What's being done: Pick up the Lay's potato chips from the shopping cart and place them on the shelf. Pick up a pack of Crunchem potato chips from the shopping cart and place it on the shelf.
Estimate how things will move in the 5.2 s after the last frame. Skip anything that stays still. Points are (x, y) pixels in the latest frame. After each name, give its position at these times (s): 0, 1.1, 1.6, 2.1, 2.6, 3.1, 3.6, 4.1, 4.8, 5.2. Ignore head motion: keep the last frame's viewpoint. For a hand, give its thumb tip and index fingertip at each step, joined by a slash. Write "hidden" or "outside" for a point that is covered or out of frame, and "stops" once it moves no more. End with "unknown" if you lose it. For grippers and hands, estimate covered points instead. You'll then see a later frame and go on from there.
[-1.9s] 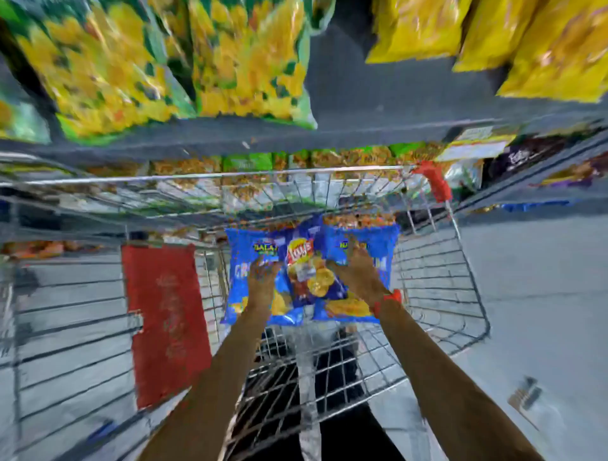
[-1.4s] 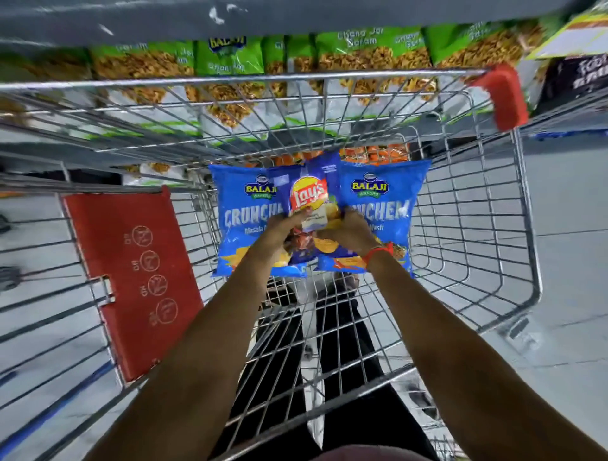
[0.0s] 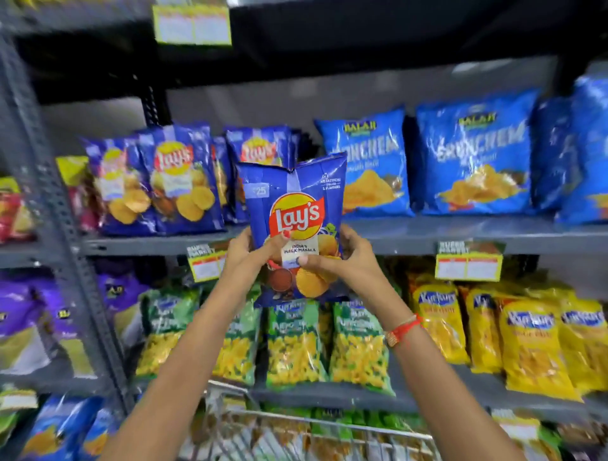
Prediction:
dark blue Lay's chips bag: (296, 231) (258, 179) hidden hidden hidden hidden (255, 185) stops
blue Crunchem chips bag: outside outside outside outside outside outside (376, 330) (391, 168) (365, 171) (360, 174)
left hand: (286, 235)/(285, 226) (239, 185)/(220, 170) (281, 396)/(281, 380) unknown
right hand: (296, 261)/(313, 233) (274, 204)/(297, 179) (329, 408)/(336, 386) unknown

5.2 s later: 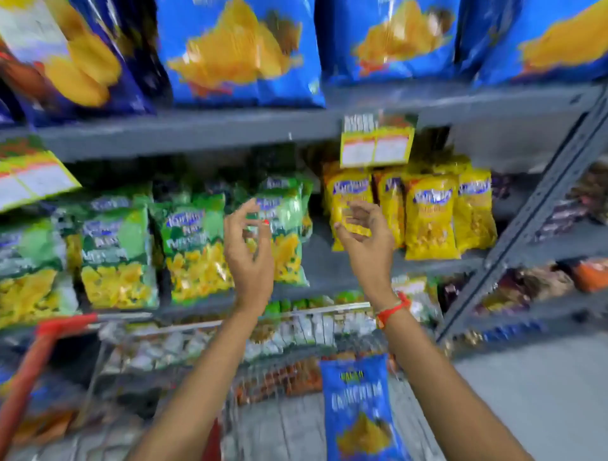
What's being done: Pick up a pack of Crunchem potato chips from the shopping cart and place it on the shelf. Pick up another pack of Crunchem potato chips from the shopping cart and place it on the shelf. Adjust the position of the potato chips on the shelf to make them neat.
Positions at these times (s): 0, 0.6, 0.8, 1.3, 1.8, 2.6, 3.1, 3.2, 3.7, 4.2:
dark blue Lay's chips bag: (47, 33) (47, 33) (47, 33) (47, 33) (47, 33) (47, 33) (47, 33) (47, 33) (47, 33) outside
blue Crunchem chips bag: (361, 413) (359, 404) (358, 403) (355, 396) (357, 333) outside outside outside outside outside
left hand: (259, 222)/(255, 204) (338, 409)/(317, 419) (352, 418)/(345, 421) (352, 413)/(338, 413) (347, 380)/(337, 360) (427, 68)/(383, 6) outside outside outside outside
right hand: (338, 226)/(347, 208) (377, 428)/(391, 419) (376, 431)/(376, 421) (362, 408)/(366, 410) (375, 376)/(379, 352) (481, 53)/(537, 4) outside (442, 2)/outside outside (71, 55)/outside

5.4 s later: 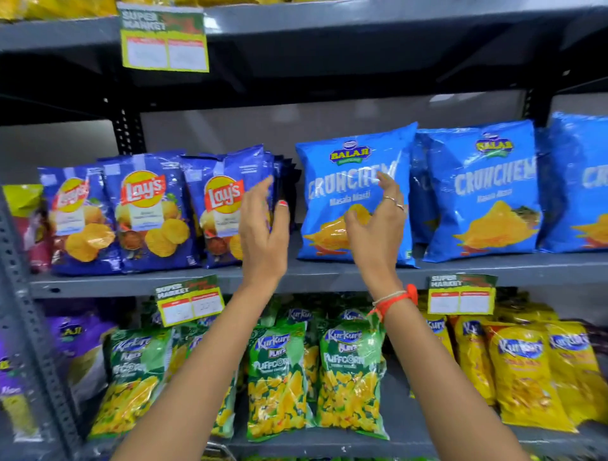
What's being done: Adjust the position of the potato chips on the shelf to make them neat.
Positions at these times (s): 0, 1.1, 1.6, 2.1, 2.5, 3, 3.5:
left hand: (283, 203)/(272, 180) (335, 260)/(307, 223) (340, 237)/(311, 206) (341, 230)/(297, 203) (458, 218)/(437, 187) (509, 217)/(436, 195) (485, 213)/(435, 190)
right hand: (355, 213)/(379, 176) (387, 249)/(406, 206) (388, 236)/(407, 198) (396, 227)/(418, 185) (502, 197)/(524, 172) (511, 222)/(541, 205) (544, 218)/(571, 195)

